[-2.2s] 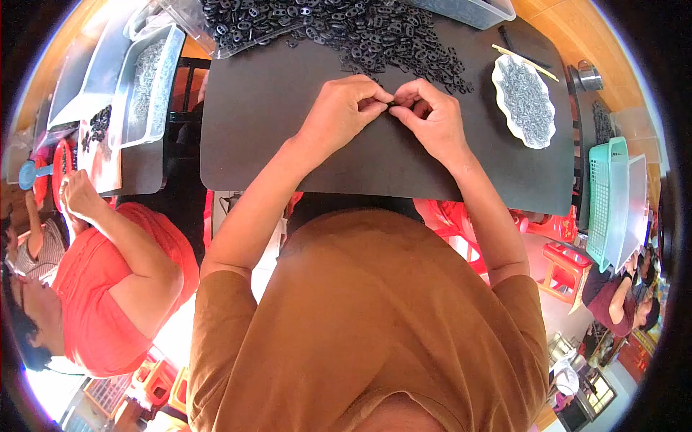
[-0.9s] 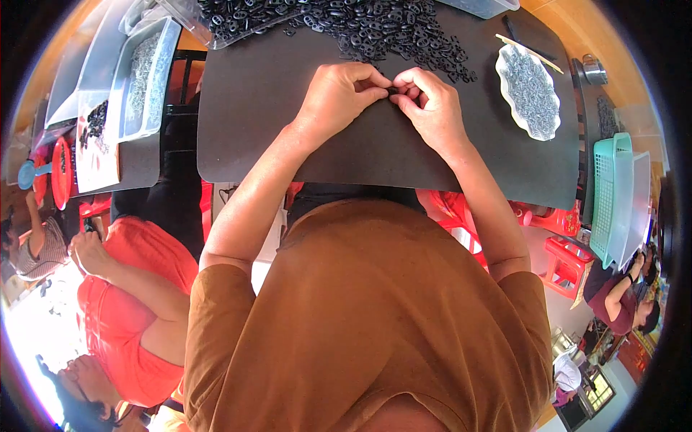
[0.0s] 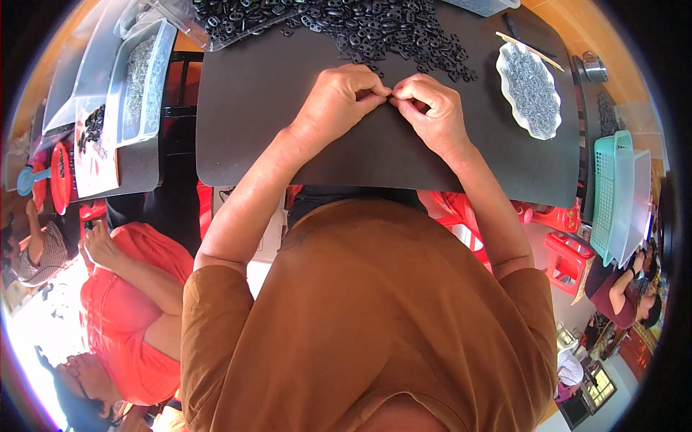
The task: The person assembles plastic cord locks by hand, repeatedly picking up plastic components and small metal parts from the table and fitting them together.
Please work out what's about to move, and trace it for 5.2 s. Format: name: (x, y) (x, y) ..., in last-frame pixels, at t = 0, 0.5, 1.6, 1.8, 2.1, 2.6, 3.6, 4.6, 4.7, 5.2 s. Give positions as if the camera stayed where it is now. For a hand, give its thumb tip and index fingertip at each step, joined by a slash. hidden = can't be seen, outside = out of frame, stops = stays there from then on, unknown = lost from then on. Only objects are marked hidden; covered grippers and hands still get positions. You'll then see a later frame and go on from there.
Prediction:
black plastic cord lock: (389, 97) (403, 76) hidden hidden hidden hidden hidden hidden hidden hidden
black cord lock plunger: hidden hidden hidden hidden hidden (393, 55) (422, 67) (427, 71) (427, 65) (434, 75)
left hand: (379, 96)/(382, 92) (373, 82)/(375, 76) (350, 69)/(347, 63) (341, 65)/(341, 59) (349, 65)/(351, 59) (384, 57)/(385, 47) (419, 70)/(413, 70) (422, 69)/(418, 69) (420, 69)/(418, 68) (388, 61)/(387, 55)
right hand: (398, 100)/(400, 98) (410, 79)/(412, 71) (528, 82)/(532, 82) (529, 80)/(535, 81) (538, 83)/(543, 84) (447, 61)/(443, 49) (434, 66)/(431, 60) (439, 71)/(433, 56) (436, 72)/(430, 58) (436, 82)/(435, 72)

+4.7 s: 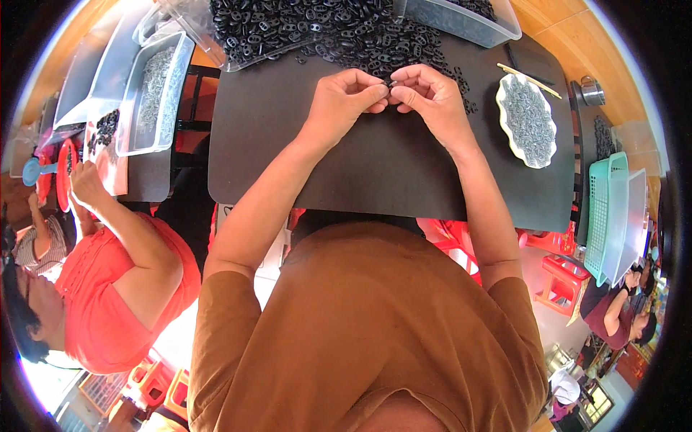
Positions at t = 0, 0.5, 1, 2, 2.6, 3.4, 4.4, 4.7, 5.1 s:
black cord lock plunger: (389, 84) (397, 93) (396, 107) (385, 119) (377, 118) hidden hidden hidden hidden
black oval cord lock housing: hidden hidden hidden (367, 118) (366, 102) (373, 116) (373, 114) (376, 119) (371, 123)
left hand: (382, 88)/(382, 88) (355, 83)/(355, 77) (328, 60)/(323, 49) (362, 122)/(361, 110) (369, 107)/(368, 95) (369, 121)/(371, 110) (364, 118)/(367, 108) (367, 124)/(370, 115) (364, 126)/(364, 119)
right hand: (397, 90)/(392, 78) (399, 100)/(398, 91) (403, 112)/(402, 105) (391, 122)/(393, 114) (384, 127)/(382, 119) (381, 123)/(388, 115) (379, 120)/(389, 115) (380, 126)/(385, 116) (379, 127)/(379, 119)

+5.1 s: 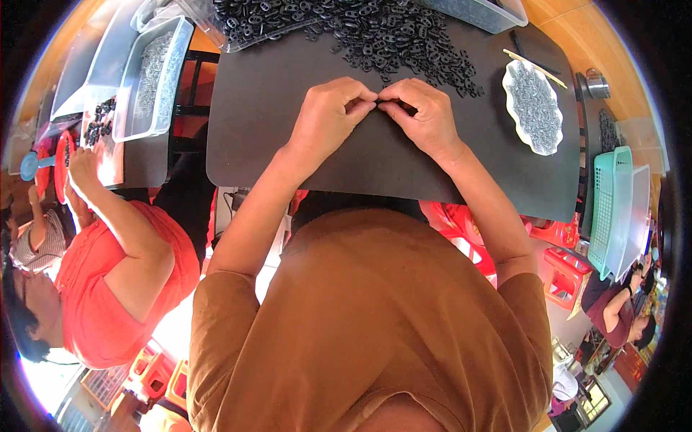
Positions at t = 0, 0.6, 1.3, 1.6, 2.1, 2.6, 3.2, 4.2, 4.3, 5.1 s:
black oval cord lock housing: (377, 102) (378, 102) outside hidden hidden hidden hidden hidden hidden hidden
black cord lock plunger: hidden hidden hidden hidden hidden (333, 48) (325, 46) (340, 50) (341, 50) (353, 56)
left hand: (370, 104)/(370, 97) (371, 103)/(370, 99) (360, 95)/(361, 90) (329, 78)/(324, 65) (330, 47)/(332, 43) (324, 48)/(328, 41) (316, 48)/(320, 40) (336, 55)/(337, 48) (337, 56)/(337, 48) (344, 56)/(349, 51)
right hand: (385, 106)/(386, 98) (385, 107)/(390, 104) outside (499, 36)/(500, 34) (507, 87)/(508, 83) (517, 81)/(519, 78) (516, 80)/(515, 78) (361, 52)/(354, 46) (360, 53)/(352, 46) (368, 47)/(366, 44)

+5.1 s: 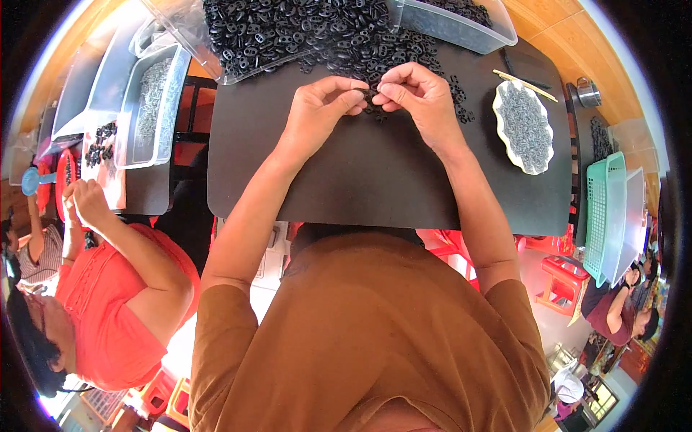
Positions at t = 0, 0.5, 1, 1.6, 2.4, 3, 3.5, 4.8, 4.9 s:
black cord lock plunger: (368, 94) (371, 99) (374, 105) (370, 105) (397, 108) (390, 102) (390, 106) hidden hidden
black oval cord lock housing: hidden hidden hidden hidden hidden (379, 92) (383, 98) (380, 118) (380, 119)
left hand: (359, 95)/(363, 88) (364, 102)/(365, 101) (366, 107)/(365, 106) (365, 109)/(364, 110) (359, 86)/(364, 75) (374, 95)/(380, 84) (378, 101)/(385, 87) (374, 121)/(376, 113) (373, 121)/(375, 113)
right hand: (385, 87)/(382, 83) (384, 93)/(381, 90) (383, 99)/(381, 94) (376, 102)/(375, 95) (404, 113)/(404, 103) (397, 108)/(397, 96) (393, 110)/(395, 98) (388, 122)/(388, 113) (388, 124)/(389, 113)

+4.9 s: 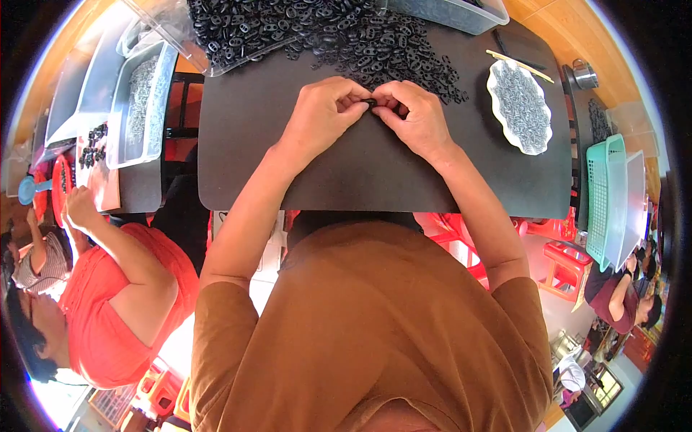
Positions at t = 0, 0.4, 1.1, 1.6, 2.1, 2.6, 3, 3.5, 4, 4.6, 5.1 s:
black oval cord lock housing: (371, 103) (373, 109) (369, 110) (370, 112) (370, 111) (370, 114) (371, 114) (372, 110) (374, 114) (372, 114) (372, 122)
left hand: (364, 105)/(366, 97) (364, 111)/(367, 102) (362, 113)/(365, 105) (362, 114)/(365, 107) (363, 115)/(364, 108) (363, 118)/(364, 110) (361, 117)/(361, 111) (362, 115)/(362, 110) (366, 118)/(365, 109) (364, 117)/(364, 111) (364, 123)/(366, 117)
right hand: (379, 107)/(379, 96) (381, 111)/(382, 100) (376, 113)/(377, 108) (375, 115)/(379, 112) (376, 118)/(380, 112) (377, 122)/(383, 109) (377, 120)/(382, 113) (375, 118)/(381, 110) (379, 121)/(380, 110) (379, 121)/(380, 111) (380, 126)/(380, 121)

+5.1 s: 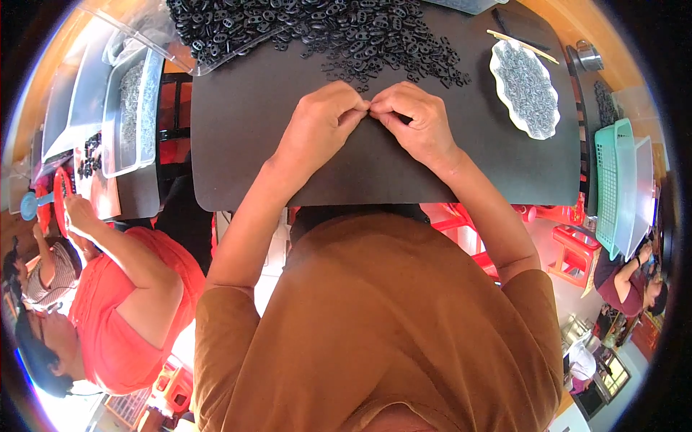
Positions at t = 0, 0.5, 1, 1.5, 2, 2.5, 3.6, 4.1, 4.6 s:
left hand: (360, 112)/(361, 106) (360, 112)/(362, 105) (352, 104)/(355, 97) (357, 63)/(356, 52) (350, 48)/(352, 41) (341, 48)/(345, 41) (519, 85)/(519, 77) (519, 89)/(516, 91) (503, 75)/(504, 71)
right hand: (377, 114)/(377, 109) (381, 113)/(386, 108) outside (512, 81)/(513, 78) (513, 78)/(514, 77) (520, 72)/(523, 70) (530, 88)/(528, 85) (525, 93)/(525, 90) (541, 96)/(541, 95)

